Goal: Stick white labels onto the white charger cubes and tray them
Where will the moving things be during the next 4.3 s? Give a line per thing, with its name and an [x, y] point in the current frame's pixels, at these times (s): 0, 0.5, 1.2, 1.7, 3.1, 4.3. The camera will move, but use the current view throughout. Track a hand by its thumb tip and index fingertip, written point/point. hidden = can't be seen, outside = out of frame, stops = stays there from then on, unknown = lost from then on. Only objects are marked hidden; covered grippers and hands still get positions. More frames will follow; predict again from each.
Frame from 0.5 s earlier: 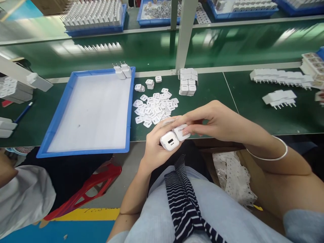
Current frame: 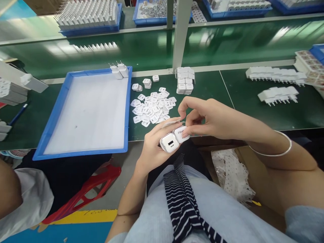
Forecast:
pair of white charger cubes: [175, 139] [175, 141] [175, 144] [156, 132] [167, 137] [166, 146]
bunch of white labels: [176, 122] [175, 124] [176, 126] [174, 123] [165, 119] [169, 124]
white label: [182, 134] [183, 136] [182, 139] [158, 129] [173, 132] hidden
white label: hidden hidden hidden hidden [188, 115] [166, 147]
left hand: [184, 143]/[185, 125] [183, 145]/[186, 127] [184, 146]/[187, 130] [168, 143]/[166, 119] [180, 140]/[175, 122] [182, 144]/[181, 132]
right hand: [183, 133]/[184, 121] [181, 135]/[188, 122] [181, 139]/[188, 124] [180, 137]/[183, 120] [191, 120]/[188, 109] [170, 146]/[163, 144]

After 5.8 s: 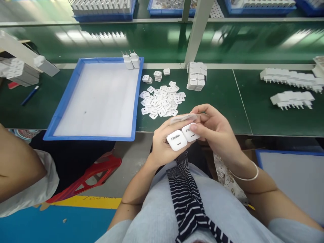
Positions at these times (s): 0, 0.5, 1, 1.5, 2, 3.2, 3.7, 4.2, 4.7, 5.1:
pair of white charger cubes: [183, 137] [186, 141] [174, 136] [162, 136] [152, 134] [125, 124] stops
pair of white charger cubes: hidden hidden hidden hidden [275, 98] [275, 98] [282, 92] [214, 112] [169, 124] [174, 135]
bunch of white labels: [185, 117] [188, 124] [172, 122] [162, 121] [136, 120] hidden [152, 102] [191, 111] [170, 115] [181, 122]
white label: [191, 132] [193, 135] [180, 131] [167, 132] [157, 130] hidden hidden hidden hidden hidden
white label: [177, 140] [181, 146] [169, 140] [156, 140] [145, 139] hidden hidden hidden hidden hidden
left hand: [197, 141]/[197, 121] [193, 140]/[199, 125] [180, 137]/[184, 126] [172, 140]/[166, 124] [160, 148]/[143, 116] unknown
right hand: [188, 126]/[193, 116] [181, 147]/[188, 123] [169, 145]/[175, 125] [170, 128]/[159, 134] [160, 127]/[151, 126] [170, 112]/[171, 93] [265, 87]/[285, 84] [205, 115]/[224, 104] [178, 138]/[181, 121] [185, 125]/[184, 118]

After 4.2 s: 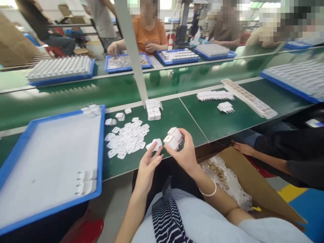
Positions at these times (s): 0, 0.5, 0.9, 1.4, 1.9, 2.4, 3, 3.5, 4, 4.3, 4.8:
pair of white charger cubes: [173, 139] [137, 164] [142, 176] [141, 171] [145, 172] [145, 172] [146, 173] [147, 173] [145, 173] [137, 177] [146, 188]
bunch of white labels: [154, 145] [137, 155] [145, 160] [145, 158] [142, 156] [141, 157] [141, 157] [142, 157] [142, 158] [139, 162] [147, 172]
white label: hidden hidden hidden [160, 146] [148, 165] [147, 166] [147, 167] [148, 166] [147, 167] [141, 173] [151, 185]
left hand: [160, 157]/[157, 144] [147, 164]/[142, 155] [152, 183]/[150, 164] [153, 174]/[149, 160] [153, 171]/[146, 156] [152, 171]/[146, 156] [153, 171]/[146, 156] [152, 171]/[146, 157] [152, 172]/[146, 158] [151, 180]/[143, 164] [154, 190]/[154, 174]
right hand: [168, 144]/[178, 130] [149, 176]/[145, 159] [149, 162]/[148, 155] [160, 147]/[158, 144] [150, 165]/[148, 161] [149, 165]/[147, 161] [149, 165]/[148, 164] [147, 164]/[154, 155] [143, 169]/[152, 156] [151, 158]/[152, 153] [151, 170]/[150, 170]

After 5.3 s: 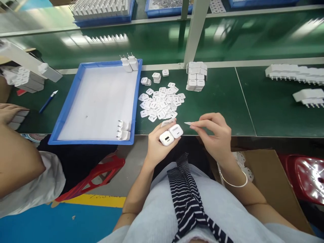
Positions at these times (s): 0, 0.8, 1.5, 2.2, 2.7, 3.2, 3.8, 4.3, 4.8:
pair of white charger cubes: [171, 135] [176, 135] [176, 135] [177, 137] [177, 138] [167, 149] [125, 110] [125, 117] [124, 112]
bunch of white labels: [168, 122] [173, 121] [173, 122] [175, 125] [175, 124] [163, 131] [80, 135] hidden hidden
white label: [176, 131] [182, 127] [181, 128] [182, 132] [182, 134] [174, 145] hidden hidden hidden
white label: [190, 124] [175, 137] [174, 138] [174, 141] [172, 142] [161, 153] hidden hidden hidden
left hand: [181, 139]/[178, 123] [184, 136]/[183, 122] [182, 135]/[183, 123] [185, 139]/[185, 126] [187, 142]/[185, 127] [180, 151]/[178, 131] [74, 148]/[94, 125] [102, 113]/[119, 107] [99, 112]/[118, 107]
right hand: [193, 126]/[191, 128] [178, 138]/[178, 139] [175, 138]/[183, 136] [174, 141]/[193, 139] [173, 146]/[186, 139] [177, 139]/[163, 140] [129, 121]/[124, 103] [135, 122]/[114, 104] [135, 112]/[120, 101]

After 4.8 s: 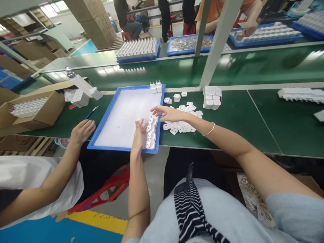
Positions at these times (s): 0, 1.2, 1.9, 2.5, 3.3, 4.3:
white charger cube: [320, 116] outside [214, 139] [203, 154] [199, 148] [202, 151]
white charger cube: hidden outside [222, 135] [216, 152] [209, 146] [213, 148]
bunch of white labels: hidden hidden [211, 129] [205, 141] [206, 134] [209, 135]
right hand: [162, 122]/[150, 113] outside [213, 154]/[231, 138] [210, 141]/[210, 140] [216, 142]/[212, 143] [217, 143]/[218, 146]

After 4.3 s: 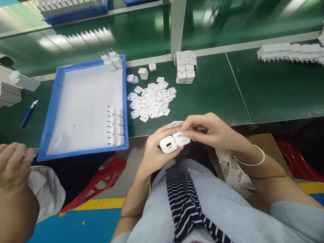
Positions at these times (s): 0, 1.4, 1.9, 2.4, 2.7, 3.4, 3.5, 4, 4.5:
white charger cube: [169, 144] [171, 146] [167, 147] [167, 141] [168, 139] [171, 139] stops
white charger cube: [180, 139] [183, 141] [181, 142] [177, 133] [178, 131] [180, 127] [181, 127] [181, 131] [181, 130]
white label: [182, 138] [183, 140] [181, 142] [177, 133] [178, 131] hidden hidden hidden [181, 129]
white label: hidden [179, 128] [176, 128] [187, 115] [195, 124] [172, 139] stops
left hand: [183, 147]/[183, 129] [187, 149]/[188, 132] [186, 151]/[185, 133] [182, 142]/[180, 127] [182, 139]/[181, 123] [183, 137]/[183, 123] [182, 137]/[184, 123] [182, 137]/[184, 125] [183, 135]/[184, 123]
right hand: [182, 135]/[183, 138] [180, 140]/[189, 127] [187, 132]/[185, 126] [189, 119]/[186, 114] [195, 127]/[193, 118] [174, 141]/[171, 134] [173, 141]/[170, 134] [173, 141]/[173, 132] [172, 140]/[186, 129]

